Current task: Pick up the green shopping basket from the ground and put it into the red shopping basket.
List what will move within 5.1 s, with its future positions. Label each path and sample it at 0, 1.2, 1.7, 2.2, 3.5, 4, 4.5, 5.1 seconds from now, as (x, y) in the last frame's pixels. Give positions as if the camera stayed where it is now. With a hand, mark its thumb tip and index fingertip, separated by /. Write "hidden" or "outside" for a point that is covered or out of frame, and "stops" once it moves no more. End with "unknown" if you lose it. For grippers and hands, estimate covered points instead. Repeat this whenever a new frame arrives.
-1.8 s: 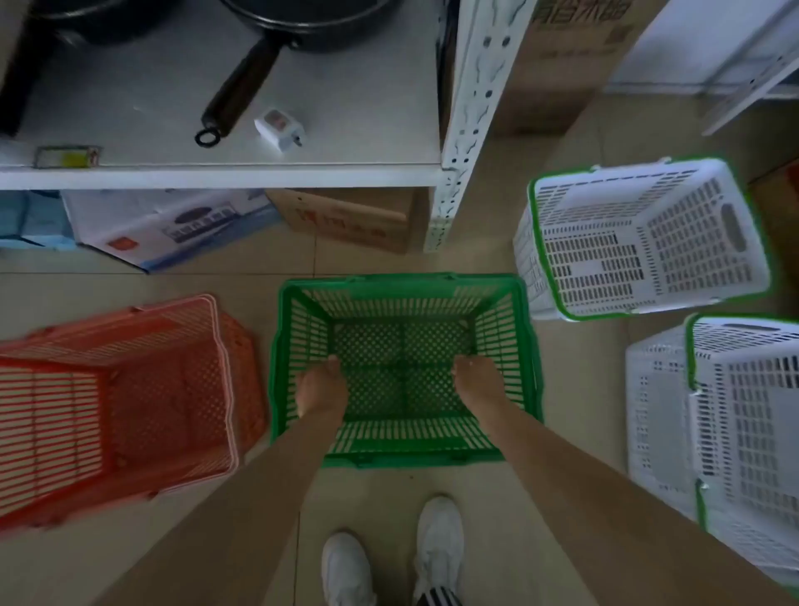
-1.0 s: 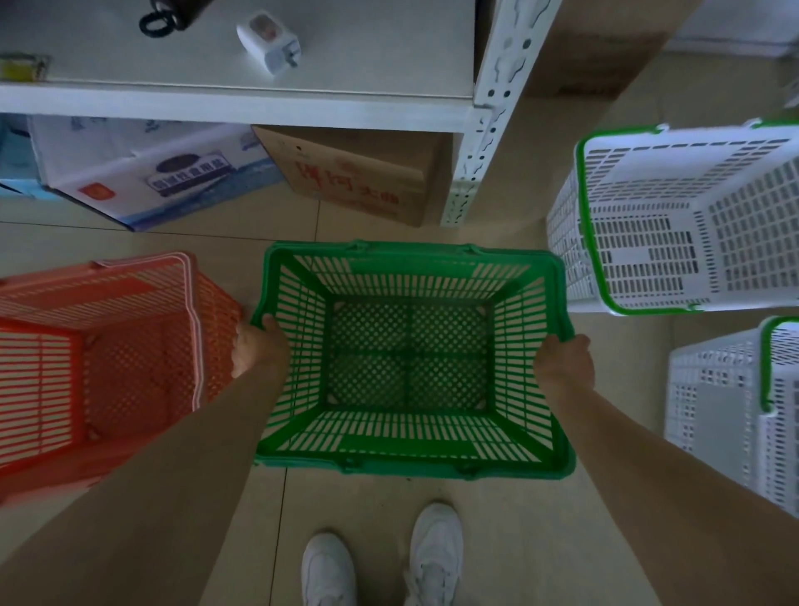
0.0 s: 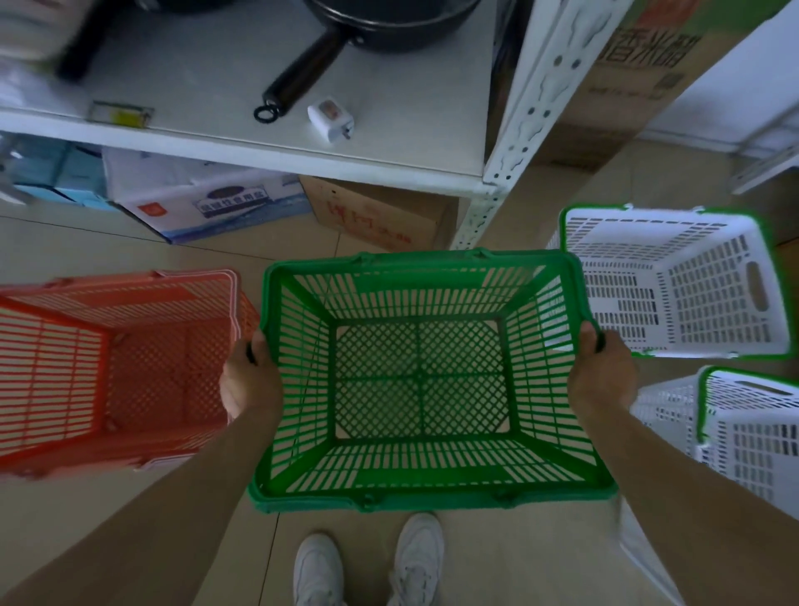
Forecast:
green shopping basket: (422, 379) (142, 323) (51, 355) (45, 348) (167, 363) (180, 366) (226, 365) (323, 359)
red shopping basket: (131, 372) (131, 372) (131, 372) (131, 372) (131, 372) (138, 364) (182, 365) (294, 358)
left hand: (253, 332)/(264, 357) outside outside outside outside outside outside (121, 337)/(132, 359)
right hand: (596, 322)/(591, 353) (321, 135)/(350, 199) (150, 204)/(215, 225) (132, 242)/(180, 268) (227, 321)/(247, 336) (228, 327)/(251, 338) (275, 320)/(296, 332) (401, 312)/(419, 326)

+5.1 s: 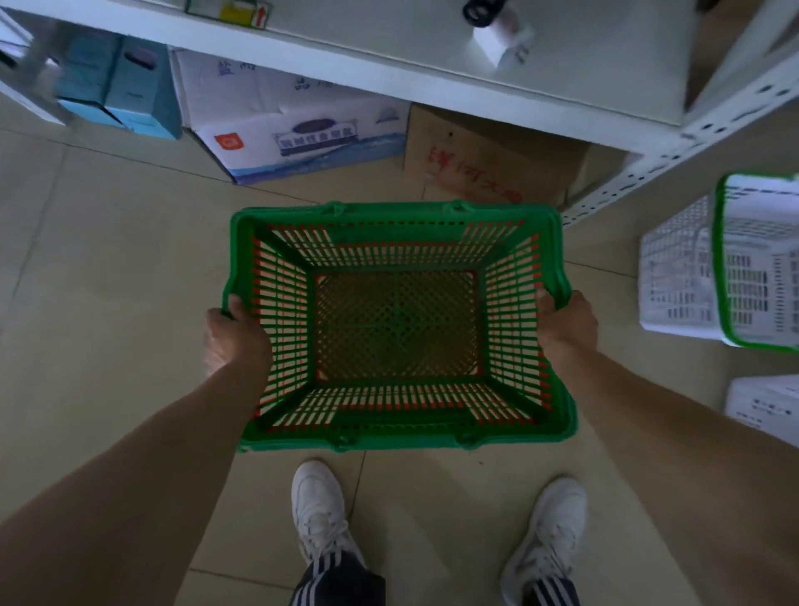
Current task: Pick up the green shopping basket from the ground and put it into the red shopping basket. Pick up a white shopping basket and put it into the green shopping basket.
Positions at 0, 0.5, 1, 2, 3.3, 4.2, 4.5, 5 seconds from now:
green shopping basket: (399, 325) (478, 331) (487, 339) (467, 345) stops
red shopping basket: (398, 327) (474, 333) (478, 341) (461, 328) stops
white basket with green handles: (767, 406) (767, 406) (767, 406) (767, 406) (767, 406) (767, 406) (767, 406) outside
left hand: (224, 296)/(229, 320) (365, 271)/(355, 296) (396, 274)/(380, 295) (677, 325)/(672, 336) outside outside outside outside
right hand: (546, 286)/(556, 303) (674, 325)/(673, 343) (688, 343)/(680, 360) (739, 335)/(718, 342) outside outside outside outside

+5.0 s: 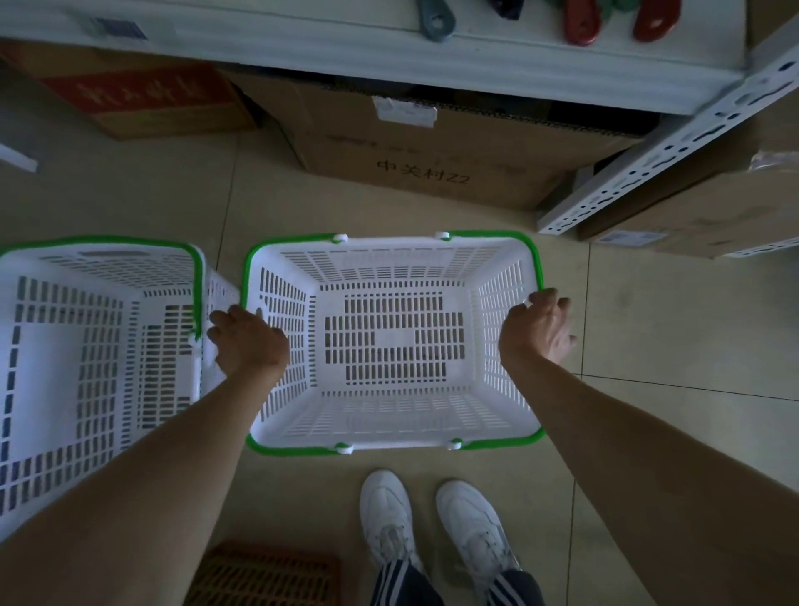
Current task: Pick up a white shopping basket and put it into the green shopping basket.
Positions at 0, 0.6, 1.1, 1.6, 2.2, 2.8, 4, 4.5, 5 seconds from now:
white basket with green handles: (395, 340) (406, 351) (412, 339) (360, 345) (138, 501) outside outside outside outside
left hand: (268, 328)/(231, 317) (271, 366)/(238, 364) (228, 362)/(173, 353) (30, 457)/outside outside outside outside outside outside
right hand: (530, 308)/(536, 299) (550, 327)/(559, 321) (610, 291)/(620, 290) (640, 185)/(665, 190) (210, 239)/(288, 193) outside outside outside outside

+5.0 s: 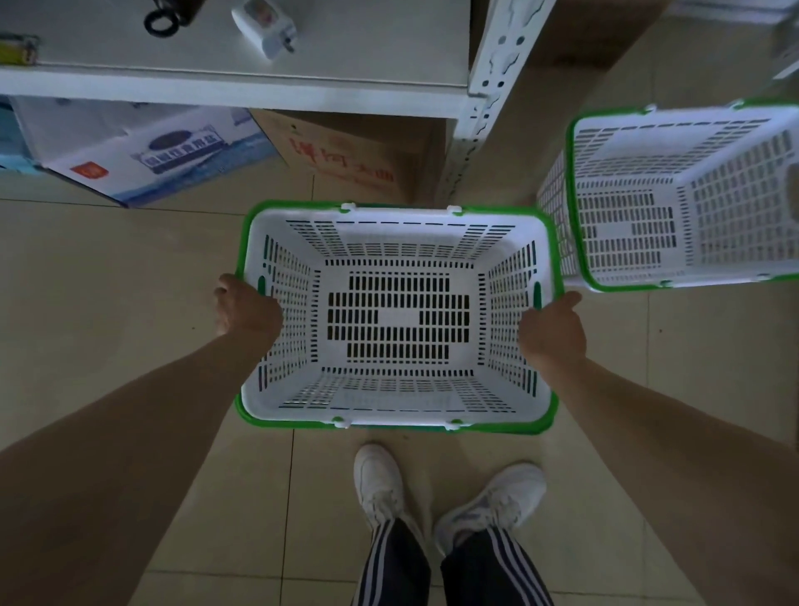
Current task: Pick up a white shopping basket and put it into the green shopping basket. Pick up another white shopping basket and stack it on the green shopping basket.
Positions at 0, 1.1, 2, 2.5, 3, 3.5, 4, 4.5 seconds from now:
white basket with green handles: (398, 319) (363, 314) stops
white basket with green handles: (674, 202) (674, 202) (674, 202) (677, 206) (679, 213) (779, 195) outside outside
left hand: (259, 303)/(233, 289) (481, 257)/(484, 246) (646, 191)/(609, 188) (584, 199)/(550, 203) (578, 200)/(545, 201) (647, 148)/(618, 177) (660, 108)/(620, 131) (508, 200)/(457, 187)
right hand: (539, 310)/(578, 297) (558, 258)/(559, 255) (760, 197)/(752, 204) outside outside outside outside outside

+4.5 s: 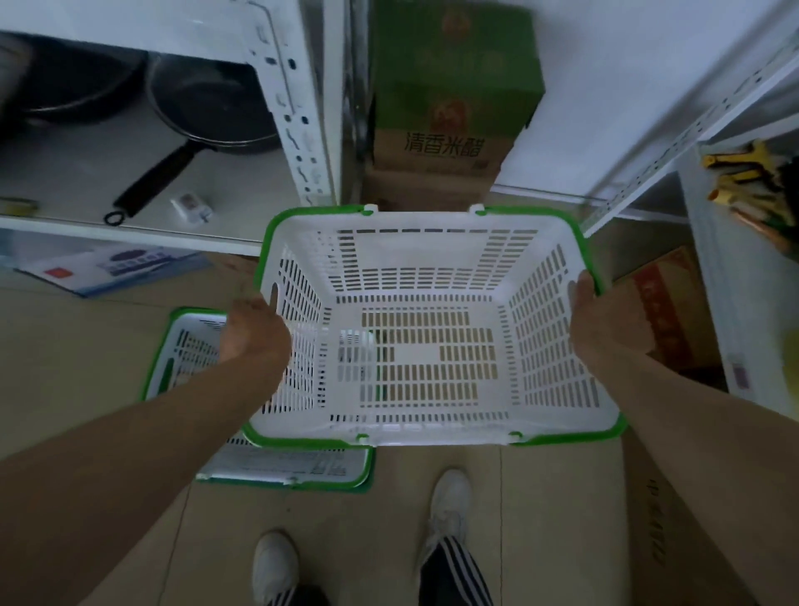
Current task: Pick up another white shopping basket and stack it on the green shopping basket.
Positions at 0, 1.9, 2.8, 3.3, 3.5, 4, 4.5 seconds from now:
green shopping basket: (300, 486) hidden hidden hidden hidden hidden (438, 431)
white basket with green handles: (424, 335) (264, 396) (267, 396) (273, 399) (287, 404) (371, 394) (452, 342)
left hand: (274, 327)/(257, 316) (132, 366)/(133, 380) (160, 367)/(152, 395) (169, 374)/(164, 403) (180, 385)/(172, 415) (272, 376)/(267, 407) (363, 316)/(359, 340)
right hand: (594, 271)/(601, 311) (379, 374)/(383, 401) (369, 384)/(380, 410) (378, 391)/(380, 408) (390, 392)/(394, 408) (470, 384)/(474, 396) (542, 341)/(549, 353)

